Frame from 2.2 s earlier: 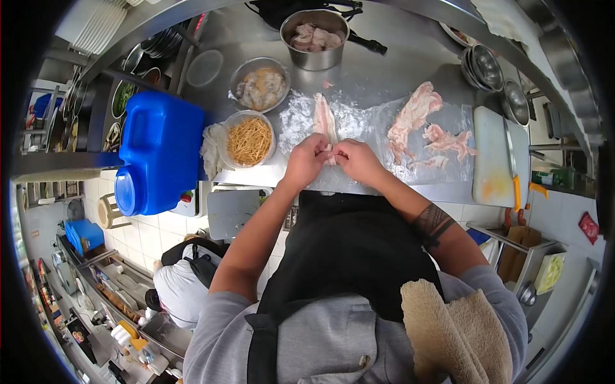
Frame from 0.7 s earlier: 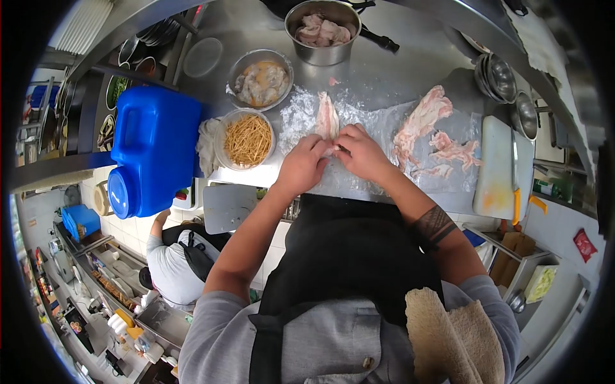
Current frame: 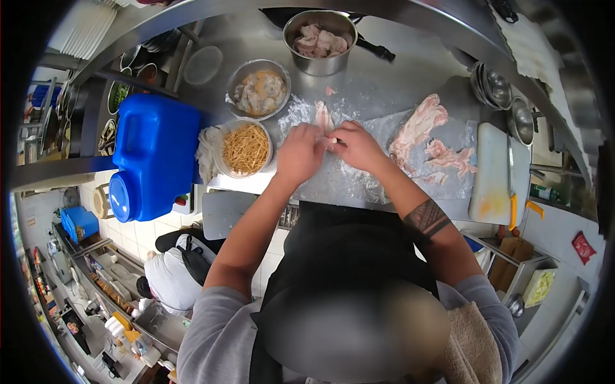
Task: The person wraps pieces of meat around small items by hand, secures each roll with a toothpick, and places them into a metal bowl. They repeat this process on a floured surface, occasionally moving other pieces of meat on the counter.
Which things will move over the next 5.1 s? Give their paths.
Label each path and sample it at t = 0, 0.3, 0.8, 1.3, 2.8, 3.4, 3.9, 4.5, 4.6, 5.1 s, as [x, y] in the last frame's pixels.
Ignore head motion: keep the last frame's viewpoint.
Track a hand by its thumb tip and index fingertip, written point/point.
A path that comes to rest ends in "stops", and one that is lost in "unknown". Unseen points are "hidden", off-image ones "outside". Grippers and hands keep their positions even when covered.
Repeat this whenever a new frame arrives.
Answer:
raw meat strip: [324, 125] [324, 127] [324, 143] [324, 132] [294, 185] [294, 172] [312, 153] [314, 151] [314, 151] [319, 148]
left hand: [319, 141]/[314, 131] [323, 152]/[327, 138] [323, 155]/[322, 144] [320, 148]/[323, 133] [298, 184]/[305, 180] [306, 175]/[304, 163] [284, 132]/[313, 135] [292, 129]/[318, 138] [297, 129]/[318, 138] [305, 125]/[327, 131]
right hand: [332, 143]/[330, 135] [331, 141]/[331, 139] [332, 160]/[330, 148] [329, 136]/[333, 133] [245, 144]/[245, 142] [249, 121]/[262, 120] [337, 159]/[341, 159] [335, 160]/[336, 159] stops

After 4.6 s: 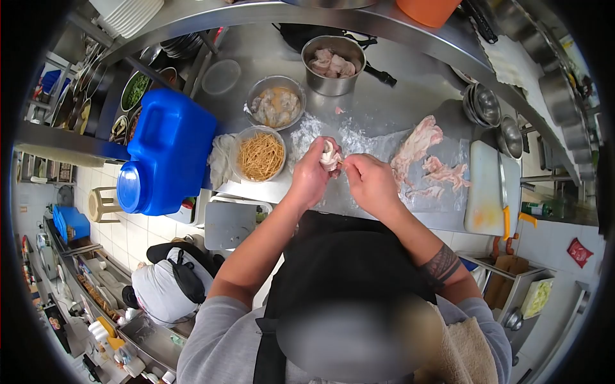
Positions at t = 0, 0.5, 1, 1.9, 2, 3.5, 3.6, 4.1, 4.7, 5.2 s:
raw meat strip: [331, 156] [334, 153] [333, 146] [348, 93] [348, 73] hidden hidden hidden hidden hidden
left hand: [317, 135]/[335, 144] [324, 132]/[341, 139] [326, 137]/[342, 131] [317, 147]/[319, 140] [319, 154]/[322, 150] [443, 175]/[451, 168] [443, 175]/[452, 168] [443, 178]/[449, 167] [457, 178]/[452, 182] [451, 180]/[448, 187]
right hand: [348, 163]/[349, 162] [345, 163]/[347, 161] [351, 166]/[351, 164] [355, 100]/[351, 105] [354, 80]/[349, 85] [467, 175]/[466, 171] [463, 174]/[462, 168] [460, 179]/[456, 178] [460, 176]/[458, 174] [457, 181]/[453, 181]

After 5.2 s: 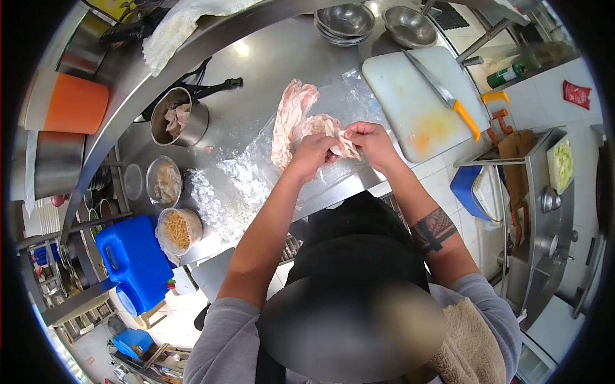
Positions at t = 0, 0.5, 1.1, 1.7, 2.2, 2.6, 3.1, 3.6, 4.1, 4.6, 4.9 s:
raw meat strip: hidden [350, 133] [384, 125] [239, 205] [215, 197] [220, 191] [220, 191] [220, 191] [220, 191] hidden hidden
raw meat strip: hidden hidden hidden hidden hidden hidden [328, 137] [320, 142] [300, 135] [234, 195] [222, 210]
raw meat piece: [329, 131] [329, 134] [329, 138] [322, 143] [319, 146] [316, 148] [328, 132] stops
left hand: [336, 137]/[340, 144] [320, 141]/[317, 148] [335, 149]/[327, 111] [244, 223]/[245, 219] [234, 224]/[224, 223] [261, 198]/[257, 192] [309, 160]/[309, 151] [303, 146]/[304, 142] [243, 133]/[256, 132] [227, 186]/[227, 181] [209, 191]/[208, 187]
right hand: [346, 131]/[343, 133] [365, 125]/[361, 128] [378, 106]/[371, 109] [222, 180]/[222, 180] [191, 162]/[191, 157] [323, 139]/[318, 133] [319, 159]/[328, 157] [331, 154]/[338, 153] [370, 122]/[375, 126] [248, 204]/[243, 195] [231, 219]/[232, 220]

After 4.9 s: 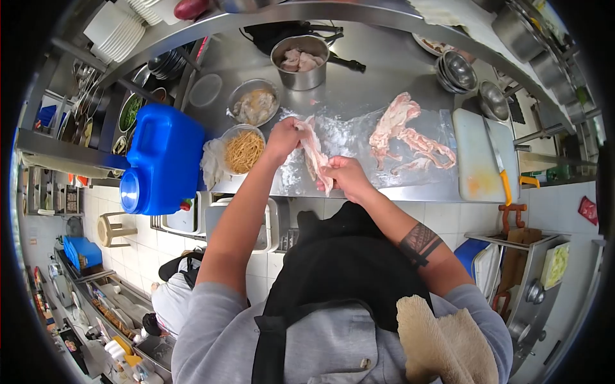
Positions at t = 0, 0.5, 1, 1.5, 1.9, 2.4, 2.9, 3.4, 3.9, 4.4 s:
raw meat strip: [313, 154] [313, 153] [312, 146] [305, 146] [303, 143] [306, 144] [308, 136] stops
raw shrimp: hidden hidden hidden hidden [256, 103] [302, 146] [315, 161] [323, 161] [321, 158] [320, 155]
left hand: [309, 131]/[307, 128] [308, 119]/[307, 115] [313, 134]/[312, 128] [309, 170]/[308, 160] [310, 177]/[308, 169] [309, 171]/[306, 161] [307, 172]/[317, 164] [309, 155]/[310, 148] [308, 168]/[307, 158] [308, 163]/[308, 149]
right hand: [322, 165]/[320, 167] [312, 162]/[318, 169] [320, 170]/[313, 165] [280, 113]/[275, 107] [264, 100]/[264, 95] [303, 139]/[305, 135] [320, 160]/[314, 155] [319, 165]/[315, 155] [319, 161]/[312, 154] [317, 160]/[312, 149]

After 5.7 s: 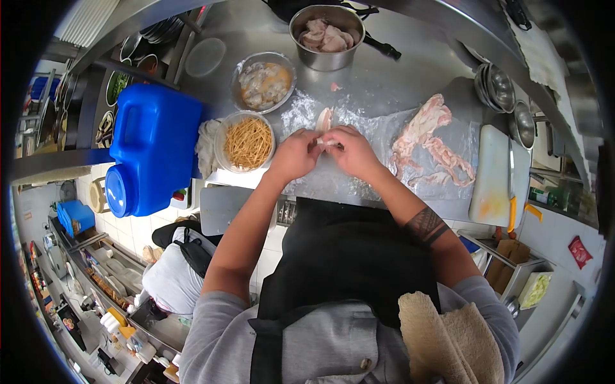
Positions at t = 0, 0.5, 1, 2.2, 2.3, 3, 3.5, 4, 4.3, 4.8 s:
raw meat strip: [325, 130] [325, 120] [329, 125] [297, 166] [290, 177] [265, 188] [308, 157] [314, 176] [295, 197] [305, 188]
wooden toothpick: hidden hidden hidden hidden hidden hidden [327, 171] [332, 185] [309, 202] hidden
left hand: [322, 145]/[320, 136] [324, 139]/[326, 125] [326, 127]/[324, 115] [300, 163]/[303, 154] [298, 177]/[299, 167] [277, 191]/[271, 175] [288, 139]/[308, 140] [297, 157]/[311, 157] [280, 175]/[296, 178] [294, 171]/[308, 163]
right hand: [329, 147]/[327, 138] [324, 128]/[329, 125] [331, 128]/[332, 118] [313, 162]/[306, 154] [294, 149]/[287, 141] [272, 142]/[275, 139] [341, 176]/[339, 172] [343, 192]/[343, 191] [319, 208]/[319, 206] [316, 196]/[317, 197]

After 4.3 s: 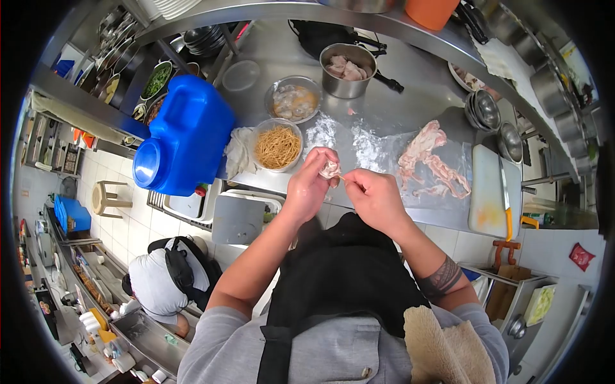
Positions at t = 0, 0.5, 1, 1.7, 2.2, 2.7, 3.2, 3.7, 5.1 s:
raw meat strip: [330, 171] [336, 168] [365, 149] hidden hidden hidden hidden hidden hidden
raw meat piece: [446, 174] [446, 174] [446, 174] [446, 174] [446, 174] [441, 169] [457, 162] [430, 155] [452, 176]
left hand: [319, 151]/[332, 155] [330, 151]/[340, 149] [366, 147]/[359, 122] [340, 171]/[333, 155] [398, 205]/[399, 194] [444, 181]/[448, 170] [463, 156]/[462, 160] [447, 151]/[443, 146] [467, 175]/[471, 169]
right hand: [349, 181]/[348, 180] [344, 175]/[344, 178] [368, 157]/[365, 160] [393, 103]/[390, 104] [439, 203]/[439, 201] [464, 176]/[462, 173] [479, 164]/[476, 163] [453, 161]/[450, 159] [471, 179]/[464, 174]

